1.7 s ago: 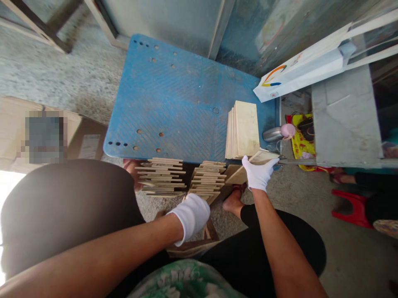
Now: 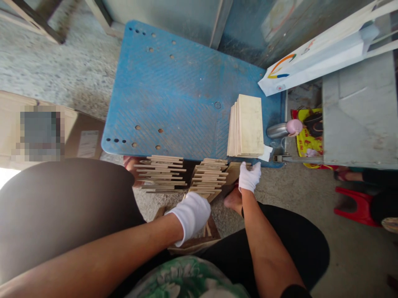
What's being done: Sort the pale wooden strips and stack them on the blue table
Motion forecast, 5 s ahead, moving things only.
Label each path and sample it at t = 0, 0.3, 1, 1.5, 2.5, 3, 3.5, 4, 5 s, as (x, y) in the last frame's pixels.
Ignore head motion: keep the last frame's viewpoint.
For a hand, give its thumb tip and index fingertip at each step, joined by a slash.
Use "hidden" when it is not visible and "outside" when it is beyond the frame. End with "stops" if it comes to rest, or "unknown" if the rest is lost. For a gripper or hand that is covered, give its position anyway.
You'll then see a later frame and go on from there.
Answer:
pale wooden strip: (251, 124) (251, 124) (250, 126) (250, 141) (251, 162) (256, 172) (254, 165) (267, 177) (245, 176)
left hand: (201, 212)/(201, 209) (200, 214)/(200, 211) (200, 214)/(200, 211) (198, 218)/(199, 213) (202, 219)/(202, 215) (226, 206)/(221, 195) (271, 153)/(257, 161) (280, 170)/(265, 170) unknown
right hand: (245, 162)/(259, 163) (254, 149)/(275, 148) (239, 150)/(261, 144) (237, 150)/(268, 142) (237, 165)/(261, 158) (234, 179)/(269, 163) (239, 187)/(265, 155) unknown

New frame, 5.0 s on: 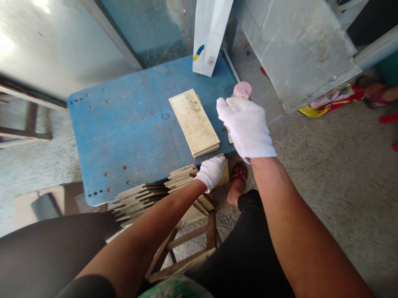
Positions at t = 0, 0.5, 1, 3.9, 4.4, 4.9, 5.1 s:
speckled pale wooden strip: (194, 121) (194, 121) (187, 122) (228, 187) (229, 179) (227, 177) (230, 178)
right hand: (218, 97)/(227, 115) (222, 119)/(221, 131) (213, 141)/(215, 141) (246, 93)/(227, 110) unknown

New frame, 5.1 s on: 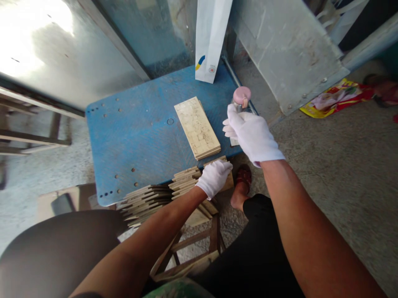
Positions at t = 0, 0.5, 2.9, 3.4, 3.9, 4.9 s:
speckled pale wooden strip: (226, 177) (196, 186) (196, 186) hidden hidden hidden
speckled pale wooden strip: (197, 127) (194, 128) (204, 136) (214, 159) (221, 177) (219, 177)
left hand: (228, 170)/(232, 169) (197, 152)/(194, 147) (179, 107)/(186, 115) (216, 147)/(206, 155) (225, 173)/(216, 176) (213, 168)/(213, 161)
right hand: (226, 108)/(222, 117) (217, 142)/(221, 149) (227, 137)/(228, 127) (228, 127)/(233, 109) (224, 113)/(223, 114) (218, 132)/(221, 143)

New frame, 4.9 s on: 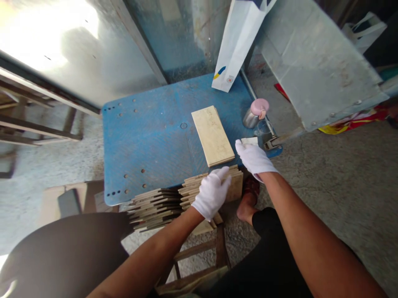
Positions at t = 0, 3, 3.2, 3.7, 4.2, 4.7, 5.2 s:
pale wooden strip: (212, 135) (230, 191) (230, 191) (236, 194) (228, 192) (229, 190) (228, 189)
left hand: (229, 177)/(228, 168) (234, 210)/(234, 204) (233, 212)/(234, 207) (234, 210)/(233, 207) (228, 205)/(226, 198) (226, 201)/(225, 196) (212, 172)/(204, 162)
right hand: (237, 140)/(236, 151) (237, 145)/(233, 155) (235, 154)/(234, 160) (238, 189)/(242, 188) (232, 189)/(235, 187) (233, 183)/(234, 183) (236, 157)/(240, 164)

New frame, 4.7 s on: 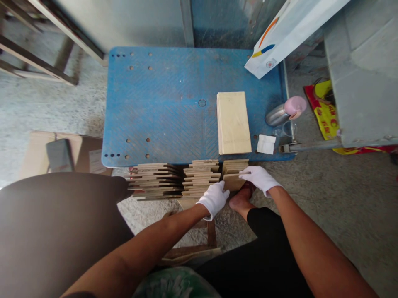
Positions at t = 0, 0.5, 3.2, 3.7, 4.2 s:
pale wooden strip: (234, 123) (234, 123) (240, 179) (234, 181) (229, 184)
left hand: (229, 191)/(226, 186) (226, 161)/(217, 148) (222, 228)/(219, 216) unknown
right hand: (240, 176)/(239, 176) (253, 151)/(253, 159) (243, 163)/(268, 151) (229, 173)/(254, 166) (224, 174)/(253, 165)

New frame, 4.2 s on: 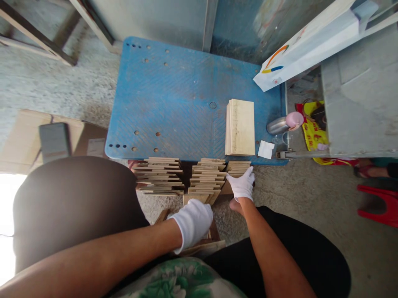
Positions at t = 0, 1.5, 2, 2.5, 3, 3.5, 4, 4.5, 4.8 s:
pale wooden strip: (243, 127) (243, 147) (244, 150) (244, 157) (247, 170) (242, 172) (240, 175) (238, 181) (237, 181)
right hand: (227, 173)/(253, 167) (230, 162)/(260, 154) (226, 141)/(258, 130) (229, 153)/(261, 142) (236, 168)/(270, 164) (233, 168)/(260, 166) (238, 168)/(267, 159) (245, 173)/(247, 170) (245, 175)/(246, 172)

